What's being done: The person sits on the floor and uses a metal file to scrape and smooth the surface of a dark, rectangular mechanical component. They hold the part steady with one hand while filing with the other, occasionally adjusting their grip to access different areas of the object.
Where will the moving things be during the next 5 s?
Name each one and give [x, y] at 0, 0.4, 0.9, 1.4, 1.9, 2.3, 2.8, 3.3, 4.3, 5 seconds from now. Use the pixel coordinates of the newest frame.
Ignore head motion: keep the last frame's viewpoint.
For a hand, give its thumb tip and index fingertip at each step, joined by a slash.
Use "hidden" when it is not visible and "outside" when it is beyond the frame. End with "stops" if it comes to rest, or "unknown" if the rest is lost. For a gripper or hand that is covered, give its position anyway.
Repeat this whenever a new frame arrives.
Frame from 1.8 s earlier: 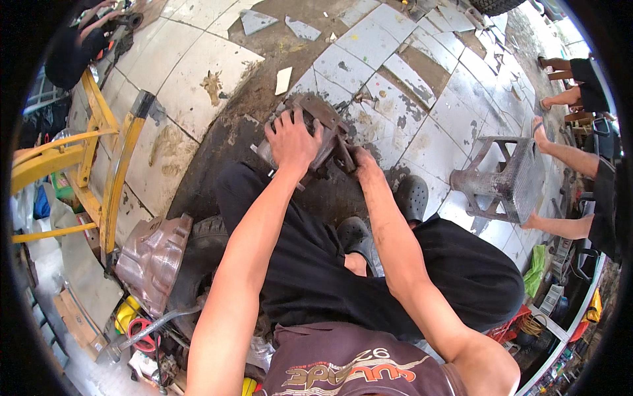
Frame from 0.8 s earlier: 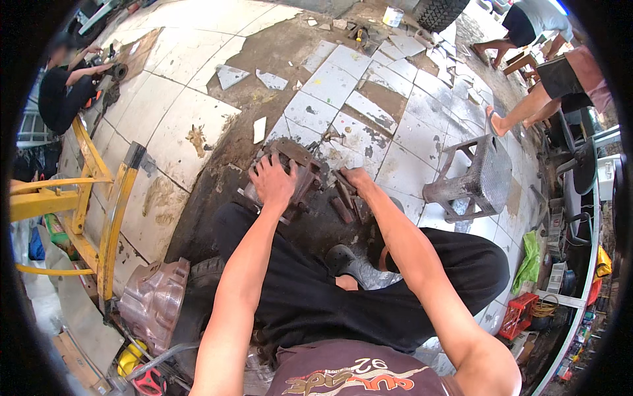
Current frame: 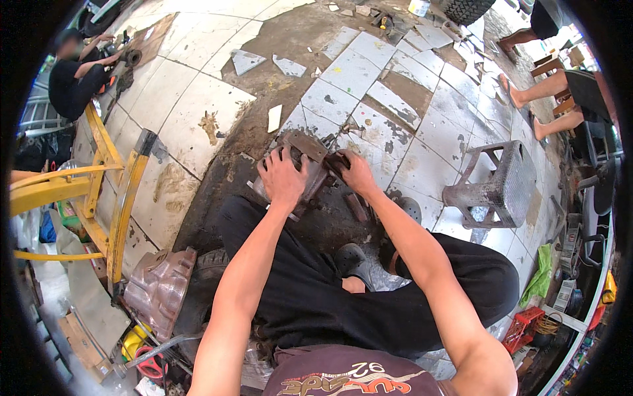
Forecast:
right hand: [339, 165]/[339, 155] [326, 156]/[330, 153] [329, 151]/[332, 150] [332, 152]/[334, 153] [335, 149]/[341, 149] [331, 157]/[339, 150] [332, 156]/[341, 147] [327, 160]/[334, 151] stops

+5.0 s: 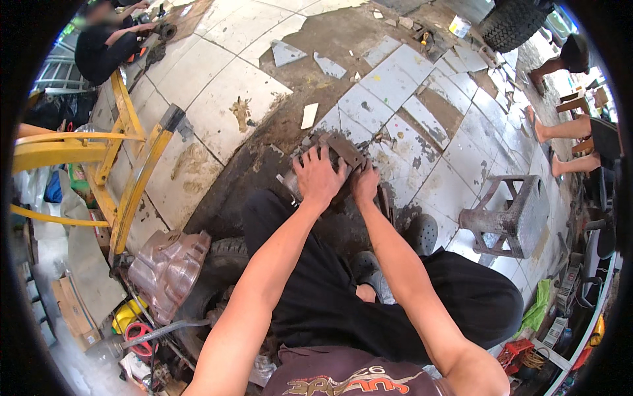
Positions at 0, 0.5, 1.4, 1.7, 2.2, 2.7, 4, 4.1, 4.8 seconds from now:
dark rectangular metal bracket: [362, 168] [362, 171] [358, 168] [382, 168] [366, 170] [365, 169] [371, 163] stops
right hand: [356, 166]/[364, 157] [359, 165]/[366, 158] [357, 165]/[364, 160] [390, 156]/[388, 164] [361, 166]/[364, 162] [356, 164]/[356, 162] [367, 166]/[373, 169] [368, 166]/[374, 170] [365, 162]/[369, 165]

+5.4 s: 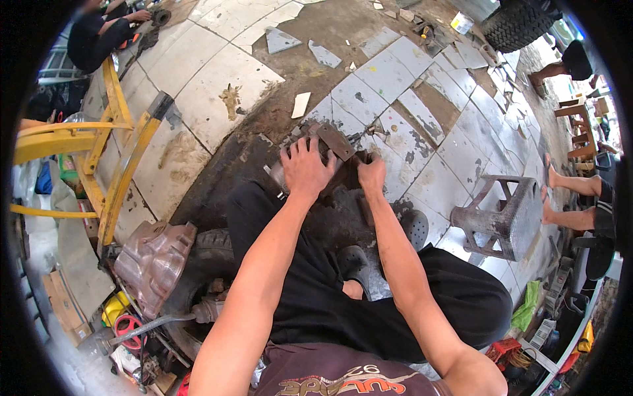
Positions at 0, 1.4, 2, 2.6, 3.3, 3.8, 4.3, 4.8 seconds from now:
dark rectangular metal bracket: [363, 160] [382, 182] [377, 168] [385, 163] [379, 189] [360, 172] [359, 162] [354, 162]
left hand: [331, 154]/[312, 138] [369, 185]/[363, 185] [336, 159]/[351, 182] [375, 164]/[363, 164] [366, 188]/[361, 186] [328, 151]/[310, 137] [328, 149]/[304, 135] [328, 148]/[305, 136]
right hand: [356, 154]/[365, 157] [391, 177]/[388, 170] [390, 178]/[400, 149] [382, 178]/[392, 154] [370, 192]/[370, 180] [358, 164]/[365, 167] [352, 157]/[357, 157] [350, 154]/[352, 154]

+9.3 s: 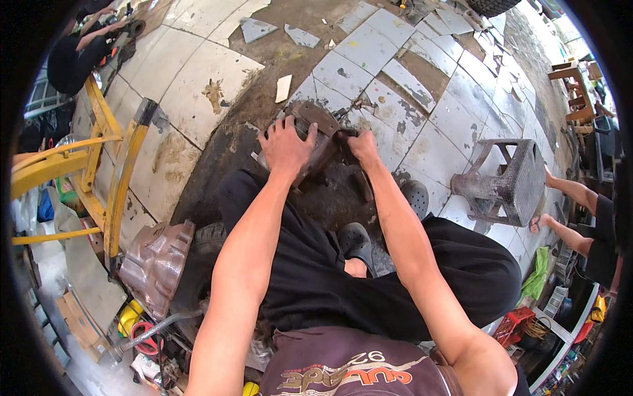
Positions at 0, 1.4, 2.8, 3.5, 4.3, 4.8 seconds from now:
dark rectangular metal bracket: [347, 139] [345, 138] [349, 131] [343, 134] [340, 138] [352, 122]
right hand: [339, 135]/[347, 138] [337, 128]/[345, 132] [337, 128]/[344, 130] [335, 134]/[343, 132] [337, 142]/[344, 130] [348, 118]/[351, 129]

